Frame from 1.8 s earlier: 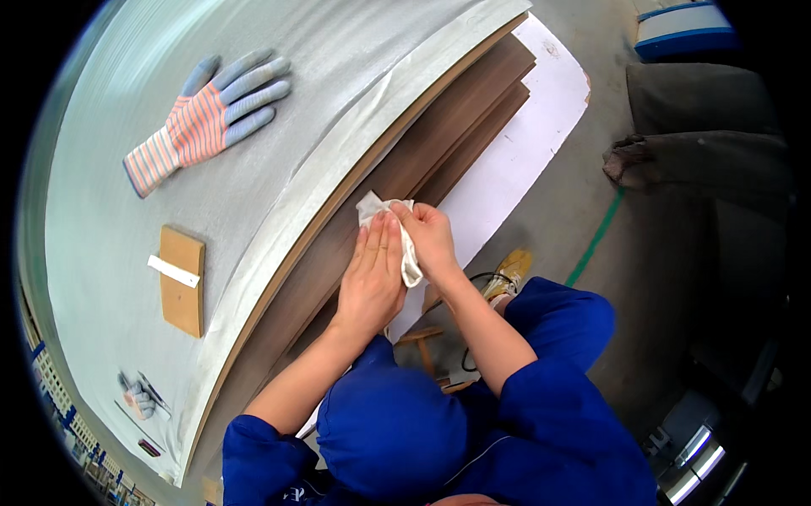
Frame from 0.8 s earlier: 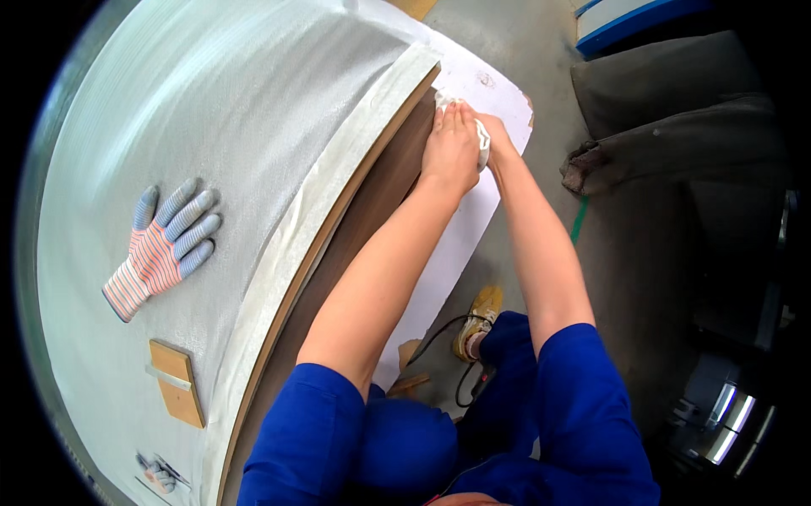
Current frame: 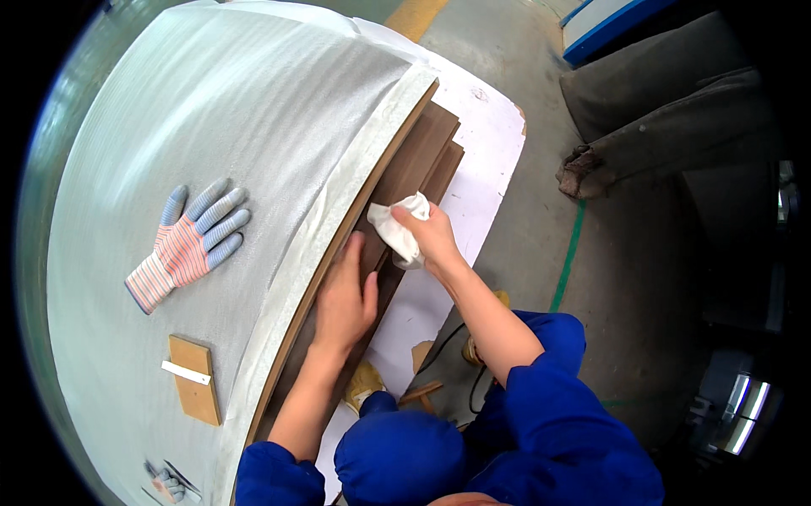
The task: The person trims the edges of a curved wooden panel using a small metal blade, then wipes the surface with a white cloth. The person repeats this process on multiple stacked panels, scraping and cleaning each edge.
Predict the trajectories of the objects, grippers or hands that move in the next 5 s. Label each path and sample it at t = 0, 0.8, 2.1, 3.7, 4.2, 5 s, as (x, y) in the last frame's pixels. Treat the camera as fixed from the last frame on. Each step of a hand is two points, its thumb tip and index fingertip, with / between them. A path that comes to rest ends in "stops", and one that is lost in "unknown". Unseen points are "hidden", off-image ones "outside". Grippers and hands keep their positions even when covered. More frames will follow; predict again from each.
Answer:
white cloth: (398, 229) (430, 178) (431, 164) (451, 99) (186, 147) (186, 147)
small metal blade: (186, 372) (186, 372) (186, 372) (186, 372) (186, 372) (214, 294)
left hand: (374, 279)/(359, 236) (374, 286)/(350, 243) (366, 281)/(355, 242) (370, 277)/(359, 241) (403, 270)/(397, 233) (387, 272)/(385, 236)
right hand: (396, 205)/(398, 205) (430, 153)/(427, 155) (432, 142)/(433, 143) (454, 86)/(456, 90) (204, 364)/(202, 342) (248, 289)/(272, 283)

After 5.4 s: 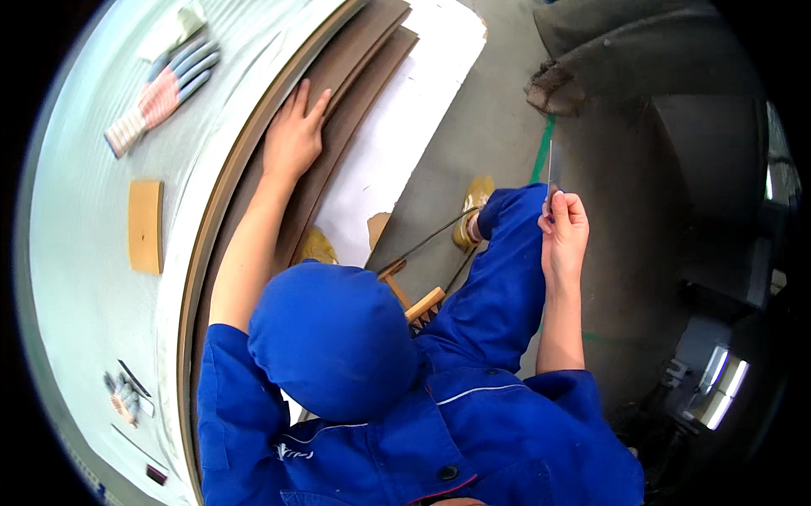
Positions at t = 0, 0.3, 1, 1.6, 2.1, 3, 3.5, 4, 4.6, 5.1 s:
small metal blade: (553, 171) (575, 176) (597, 217) (611, 248) (636, 276) (600, 223) (599, 153) (541, 45) (533, 42) (559, 50)
left hand: (317, 116)/(328, 89) (302, 120)/(317, 92) (308, 123)/(327, 94) (309, 117)/(318, 89) (316, 115)/(323, 88) (306, 116)/(317, 91) (309, 118)/(318, 91) (305, 137)/(317, 103) (315, 172)/(313, 146) (399, 92)/(401, 87)
right hand: (556, 190)/(551, 200) (574, 199)/(570, 206) (568, 201)/(556, 206) (620, 251)/(607, 253) (629, 291)/(616, 296) (590, 244)/(580, 247) (591, 172)/(580, 175) (544, 67)/(534, 74) (529, 54)/(525, 59) (553, 66)/(548, 68)

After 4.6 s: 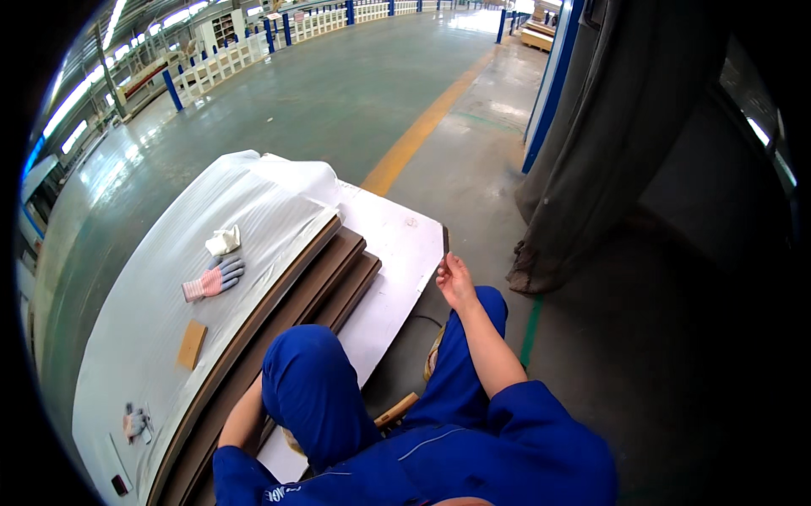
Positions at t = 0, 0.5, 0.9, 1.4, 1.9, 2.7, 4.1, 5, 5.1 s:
small metal blade: (446, 243) (462, 245) (413, 233) (383, 235) (375, 235) (368, 241) (363, 240) stops
left hand: (310, 354)/(310, 336) (356, 303)/(359, 299) (347, 286)/(339, 277) (348, 288)/(343, 282) (350, 279)/(350, 272) (351, 262)/(351, 239) unknown
right hand: (451, 253)/(449, 259) (465, 258)/(459, 262) (417, 241)/(415, 247) (385, 242)/(385, 249) (379, 239)/(383, 245) (376, 240)/(379, 244) (371, 237)/(372, 240) (368, 244)/(371, 246) (368, 244)/(371, 246)

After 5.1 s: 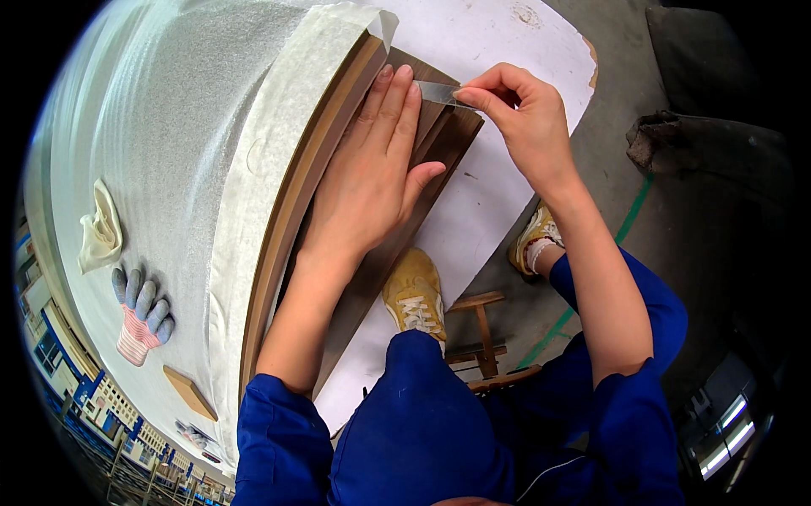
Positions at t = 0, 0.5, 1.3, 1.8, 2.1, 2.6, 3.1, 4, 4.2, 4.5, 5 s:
small metal blade: (441, 94) (438, 99) (439, 92) (437, 101) (435, 106) (432, 115) (426, 124) (417, 147) (420, 139) (426, 119) (418, 136)
left hand: (435, 164)/(414, 84) (428, 169)/(415, 88) (430, 158)/(415, 81) (420, 165)/(414, 88) (418, 171)/(411, 93) unknown
right hand: (464, 94)/(469, 97) (462, 99)/(467, 102) (463, 93)/(468, 96) (461, 100)/(466, 103) (458, 105)/(464, 108) (456, 114)/(459, 117) (451, 124)/(456, 127) (439, 145)/(447, 146) (445, 136)/(451, 135) (450, 119)/(455, 119) (441, 137)/(451, 138)

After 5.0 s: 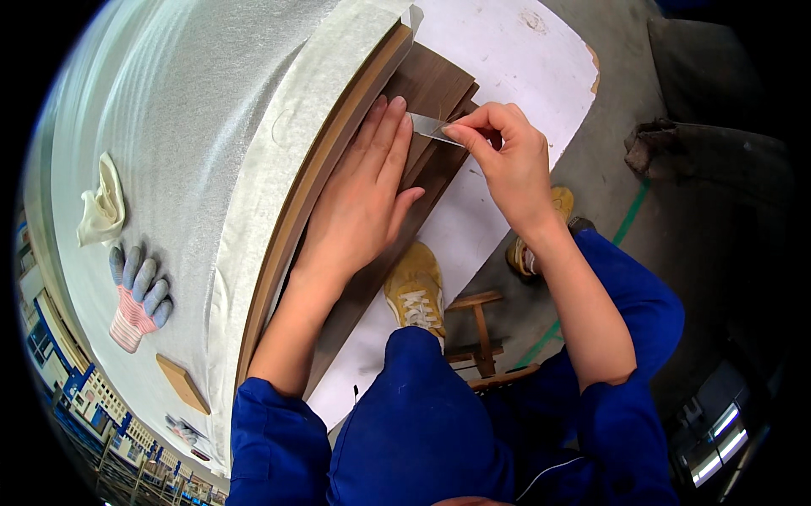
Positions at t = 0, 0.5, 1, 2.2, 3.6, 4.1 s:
small metal blade: (432, 128) (425, 142) (414, 163) (416, 147) (411, 157) (406, 169)
left hand: (412, 189)/(411, 114) (406, 201)/(402, 128) (395, 221)/(392, 150) (400, 208)/(392, 136) (393, 211)/(387, 145) (388, 218)/(383, 155)
right hand: (454, 130)/(462, 132) (446, 145)/(456, 145) (435, 166)/(445, 168) (436, 148)/(446, 150) (432, 156)/(441, 161) (425, 171)/(436, 175)

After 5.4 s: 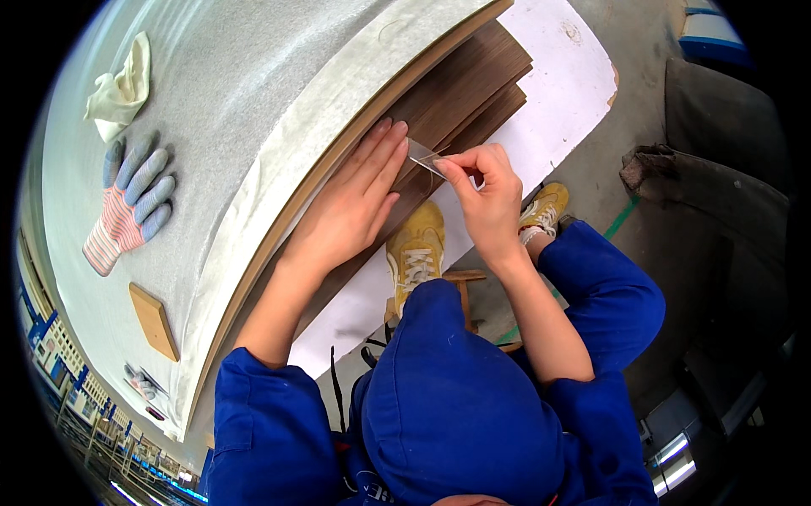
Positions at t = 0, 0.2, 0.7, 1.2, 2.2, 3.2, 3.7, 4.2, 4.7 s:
small metal blade: (424, 157) (418, 164) (395, 188) (448, 127) (427, 153) (404, 176) (415, 160) (396, 180) (443, 151)
right hand: (441, 164)/(449, 167) (435, 172)/(445, 175) (413, 196)/(421, 197) (466, 134)/(471, 136) (442, 160)/(450, 166) (419, 185)/(429, 188) (431, 165)/(440, 171) (411, 189)/(422, 192) (466, 178)/(461, 182)

